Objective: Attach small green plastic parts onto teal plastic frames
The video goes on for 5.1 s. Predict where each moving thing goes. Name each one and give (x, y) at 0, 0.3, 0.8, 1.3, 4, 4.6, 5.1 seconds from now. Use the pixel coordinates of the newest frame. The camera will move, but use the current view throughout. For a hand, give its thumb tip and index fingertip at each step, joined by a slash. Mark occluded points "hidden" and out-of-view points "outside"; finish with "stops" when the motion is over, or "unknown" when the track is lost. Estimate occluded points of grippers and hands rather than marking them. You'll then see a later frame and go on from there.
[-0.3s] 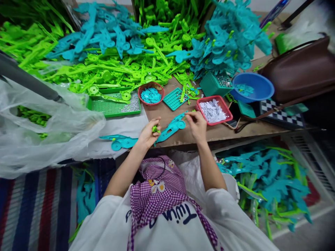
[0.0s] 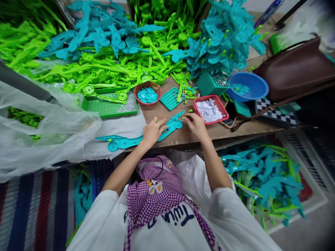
handful of small green plastic parts: (157, 121) (159, 123) hidden hidden (132, 159) (120, 148) (119, 146)
left hand: (165, 126)/(164, 121) (166, 127)/(163, 128) (166, 127)/(162, 129) (166, 127)/(162, 129) (129, 147)/(133, 143) (120, 135)/(126, 136) (118, 134)/(125, 136)
right hand: (183, 119)/(182, 119) (178, 118)/(176, 118) (178, 118)/(176, 119) (176, 118)/(172, 118) (275, 44)/(269, 55) (134, 58)/(123, 29) (131, 48)/(123, 41)

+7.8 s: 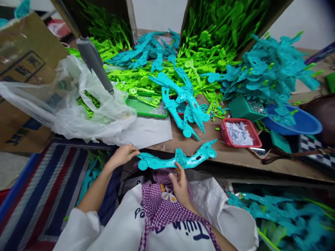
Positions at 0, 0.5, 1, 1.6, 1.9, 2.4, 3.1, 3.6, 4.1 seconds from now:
teal plastic frame: (181, 160) (180, 144) (180, 144) (180, 143) (180, 142) (179, 141) (180, 143) (183, 141) (174, 144)
handful of small green plastic parts: (145, 155) (137, 147) (143, 148) hidden hidden hidden (133, 133) (161, 145) hidden
left hand: (139, 152)/(139, 154) (138, 140)/(141, 134) (143, 142)/(144, 132) (149, 142)/(148, 134) (149, 142)/(148, 134) (149, 141)/(147, 135) (130, 127)/(136, 122) (175, 143)/(175, 142) (198, 146)/(193, 142)
right hand: (171, 172)/(175, 162) (162, 158)/(160, 151) (149, 142)/(151, 142) (151, 130)/(150, 130) (150, 129)/(149, 130) (148, 131)/(148, 130) (134, 137)/(132, 135) (210, 133)/(210, 135) (215, 134)/(212, 135)

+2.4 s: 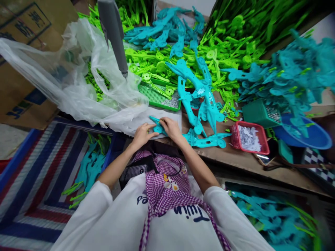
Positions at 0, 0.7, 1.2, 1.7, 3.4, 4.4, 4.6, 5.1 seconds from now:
teal plastic frame: (191, 138) (194, 141) (194, 138) (183, 139) (183, 151) hidden hidden hidden
handful of small green plastic parts: hidden (145, 122) (173, 139) hidden hidden (155, 157) (155, 151) (148, 155)
left hand: (158, 133)/(157, 126) (143, 115)/(149, 112) (188, 140)/(188, 138) (208, 145)/(202, 141) (204, 143)/(201, 143) (160, 155)/(162, 145) (161, 151)/(162, 142) (150, 151)/(154, 144)
right hand: (159, 122)/(158, 122) (147, 127)/(144, 125) (226, 135)/(224, 136) (227, 136)/(223, 136) (217, 148)/(212, 149) outside (282, 107)/(279, 104) (212, 98)/(215, 95)

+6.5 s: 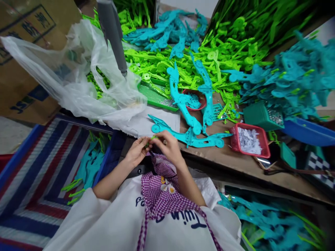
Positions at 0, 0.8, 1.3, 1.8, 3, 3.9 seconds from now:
left hand: (151, 137)/(149, 139) (158, 132)/(155, 125) (158, 133)/(156, 126) (158, 132)/(155, 126) (211, 146)/(212, 140) (208, 147)/(205, 143)
right hand: (154, 138)/(153, 137) (159, 120)/(159, 122) (156, 122)/(155, 124) (156, 125)/(155, 121) (228, 140)/(225, 139) (223, 139)/(219, 138)

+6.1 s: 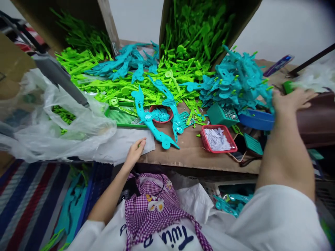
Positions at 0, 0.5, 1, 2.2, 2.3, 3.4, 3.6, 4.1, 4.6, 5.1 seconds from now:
teal plastic frame: (147, 119) (150, 117) (153, 151) (146, 151) (143, 152) (143, 153) (143, 154) (145, 153) (139, 155) (151, 152)
left hand: (145, 140)/(145, 139) (155, 125)/(153, 129) unknown
right hand: (272, 86)/(277, 80) (153, 135)/(156, 126) (174, 152)/(171, 149) (138, 152)/(141, 150) (132, 143)/(133, 138) (114, 158)/(117, 159) (114, 157)/(118, 158) (116, 162)/(119, 160) (114, 169)/(112, 161) (168, 153)/(167, 149)

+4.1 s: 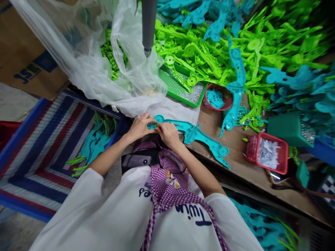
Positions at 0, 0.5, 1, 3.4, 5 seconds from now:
teal plastic frame: (191, 132) (197, 134) (205, 135) outside hidden
left hand: (157, 130)/(157, 124) (152, 121)/(155, 118) (214, 145)/(218, 130) (193, 128)/(196, 124) (192, 14)/outside
right hand: (155, 128)/(155, 127) (159, 135)/(158, 126) (225, 145)/(222, 139) outside (285, 56)/(281, 59)

